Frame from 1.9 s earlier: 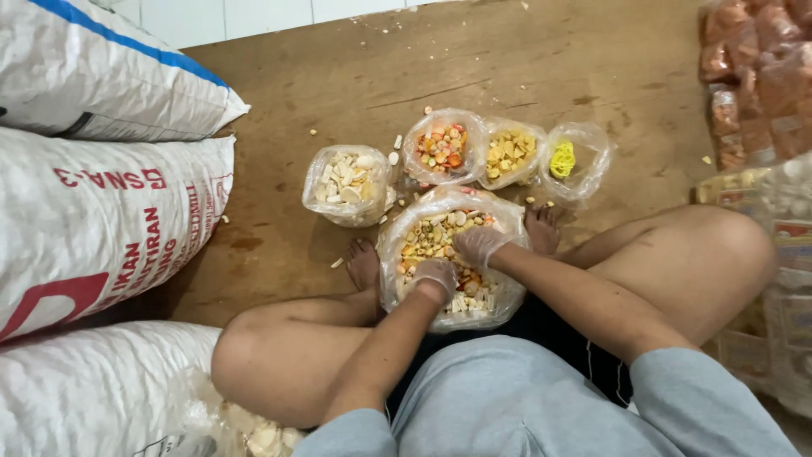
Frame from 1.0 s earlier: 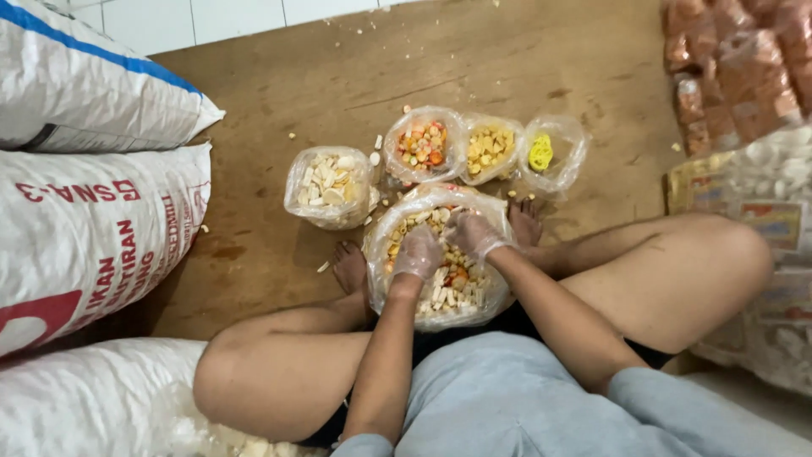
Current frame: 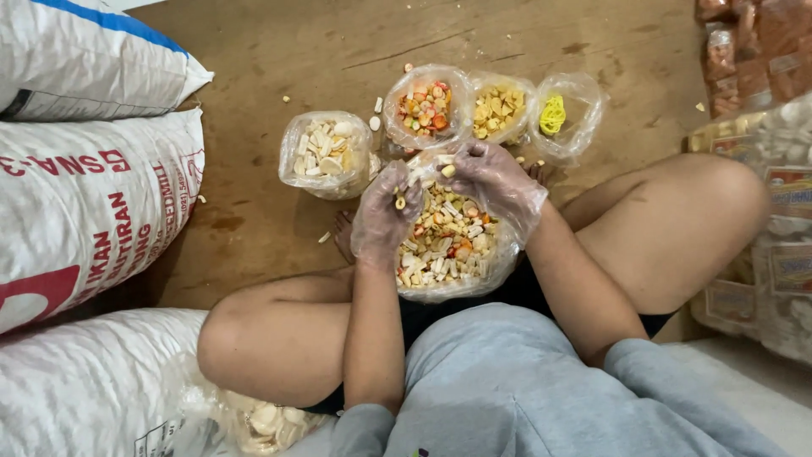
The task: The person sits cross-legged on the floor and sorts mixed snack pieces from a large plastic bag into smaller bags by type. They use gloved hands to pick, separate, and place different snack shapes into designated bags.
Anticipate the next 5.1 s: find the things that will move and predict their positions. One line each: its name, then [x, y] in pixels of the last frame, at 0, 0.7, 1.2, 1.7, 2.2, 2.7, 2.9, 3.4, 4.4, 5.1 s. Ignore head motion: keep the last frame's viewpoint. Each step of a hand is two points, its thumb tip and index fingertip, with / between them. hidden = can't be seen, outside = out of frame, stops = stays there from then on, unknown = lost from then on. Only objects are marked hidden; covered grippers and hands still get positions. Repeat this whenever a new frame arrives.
small pale snack pieces: [448, 169] [453, 153] [423, 158] hidden hidden hidden hidden hidden hidden hidden
handful of small yellow snack pieces: [401, 201] [397, 206] hidden hidden hidden [398, 204] [399, 198] [390, 185] hidden hidden
left hand: [393, 171]/[402, 188] [405, 179]/[396, 190] [411, 179]/[399, 185] [402, 171]/[395, 170] [400, 173]/[389, 184] [411, 166]/[401, 182] [400, 166]/[399, 179] [361, 167]/[382, 168] [428, 168]/[432, 175] [416, 174]/[424, 168]
right hand: [454, 159]/[456, 157] [461, 146]/[460, 146] [424, 150]/[428, 145] [329, 125]/[326, 117] [340, 131]/[324, 104] [412, 185]/[406, 168] [426, 190]/[413, 160] [355, 140]/[350, 134] [420, 198]/[428, 187] [497, 116]/[499, 96]

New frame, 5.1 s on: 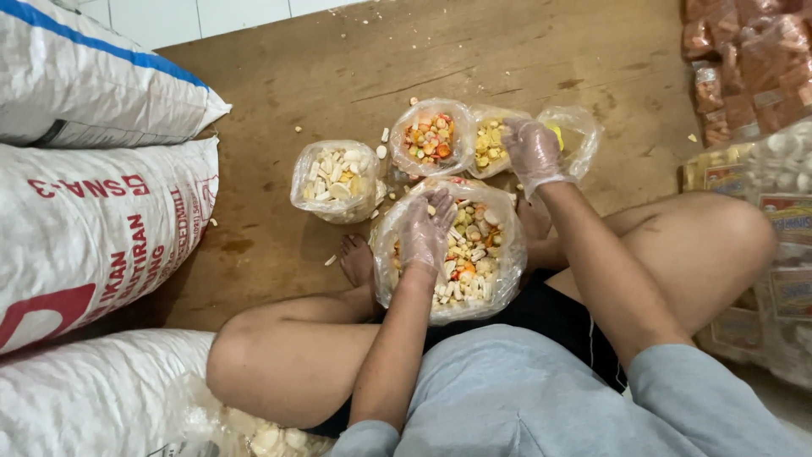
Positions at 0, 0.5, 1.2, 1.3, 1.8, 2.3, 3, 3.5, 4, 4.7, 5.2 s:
white rectangular snack piece: hidden hidden hidden hidden hidden hidden [455, 191] [454, 185] [448, 200] [438, 189] hidden
left hand: [421, 199]/[429, 193] [414, 196]/[431, 187] [392, 198]/[401, 191] [385, 200]/[393, 193] [390, 201]/[396, 194] [390, 200]/[397, 195] [397, 202]/[403, 199] [416, 192]/[420, 190] [442, 209]/[436, 190] [436, 203]/[428, 202] [352, 180]/[360, 180]
right hand: [498, 145]/[499, 127] [431, 215]/[430, 200] [432, 203]/[426, 191] [432, 235]/[425, 219] [450, 242]/[451, 236] [435, 253]/[427, 241] [455, 183]/[446, 178] [466, 173]/[442, 169] [459, 195]/[438, 176] [451, 188]/[437, 174] [451, 188]/[440, 175]

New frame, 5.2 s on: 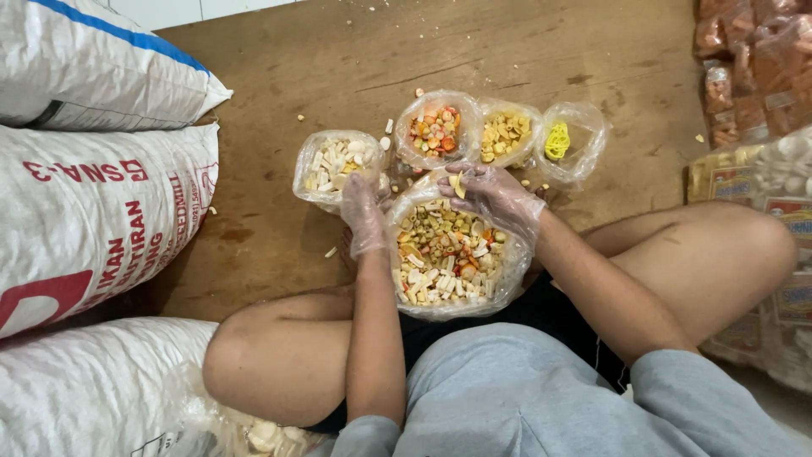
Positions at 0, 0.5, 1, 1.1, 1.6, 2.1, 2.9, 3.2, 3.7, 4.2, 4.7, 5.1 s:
left hand: [357, 171]/[364, 172] [445, 196]/[441, 183] [426, 177]/[419, 168] [393, 171]/[381, 163] [377, 169]/[362, 163] [433, 189]/[433, 188] [438, 225]/[429, 231] [441, 255]/[431, 250] [452, 257]/[451, 255] [444, 217]/[446, 215] [425, 197]/[430, 200] [444, 215]/[445, 214]
right hand: [459, 182]/[447, 169] [450, 189]/[443, 171] [455, 184]/[454, 168] [455, 185]/[457, 171] [449, 191]/[447, 174] [451, 196]/[449, 185] [502, 151]/[501, 133] [462, 217]/[459, 210] [482, 219]/[483, 221] [458, 229]/[460, 221] [470, 202]/[466, 192] [469, 215]/[466, 205]

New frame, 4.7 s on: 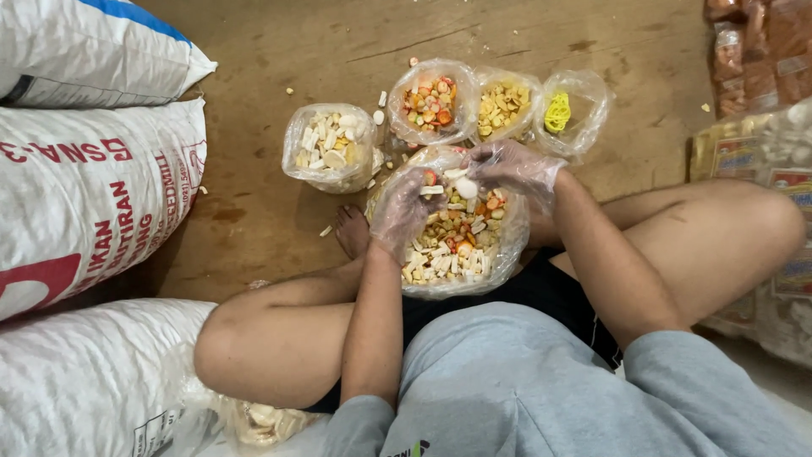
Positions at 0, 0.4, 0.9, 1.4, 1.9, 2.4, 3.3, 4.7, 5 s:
round white cracker: [466, 188] [466, 188] [437, 192] [386, 167] [341, 146] stops
left hand: [421, 174]/[426, 176] [441, 192]/[443, 191] [438, 210]/[434, 211] [441, 231]/[440, 223] [433, 171]/[436, 173] [437, 168]/[435, 170] [413, 161]/[429, 154] [417, 169]/[449, 165] [414, 169]/[447, 165]
right hand: [468, 178]/[463, 168] [466, 192]/[464, 181] [454, 199]/[448, 188] [341, 148]/[340, 140] [402, 170]/[404, 163] [445, 185]/[440, 169] [428, 202]/[417, 184] [443, 218]/[444, 205] [485, 139]/[482, 122]

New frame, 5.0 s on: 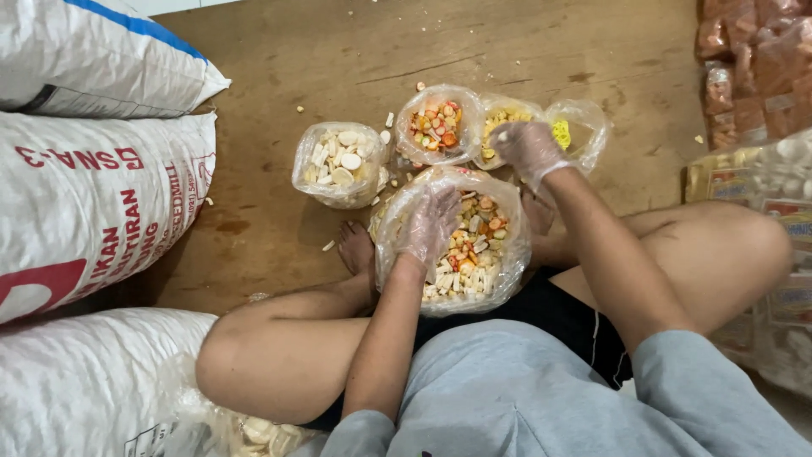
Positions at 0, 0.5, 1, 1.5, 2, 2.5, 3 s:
left hand: [419, 186]/[450, 184] [444, 187]/[447, 182] [393, 168]/[394, 171] [450, 202]/[446, 215] [450, 259]/[444, 257] [450, 263]/[445, 261] [439, 239]/[437, 237]
right hand: [488, 160]/[486, 144] [467, 170]/[469, 163] [449, 216]/[453, 192] [451, 248]/[442, 216] [452, 243]/[453, 233] [461, 235]/[467, 242] [473, 231]/[473, 219]

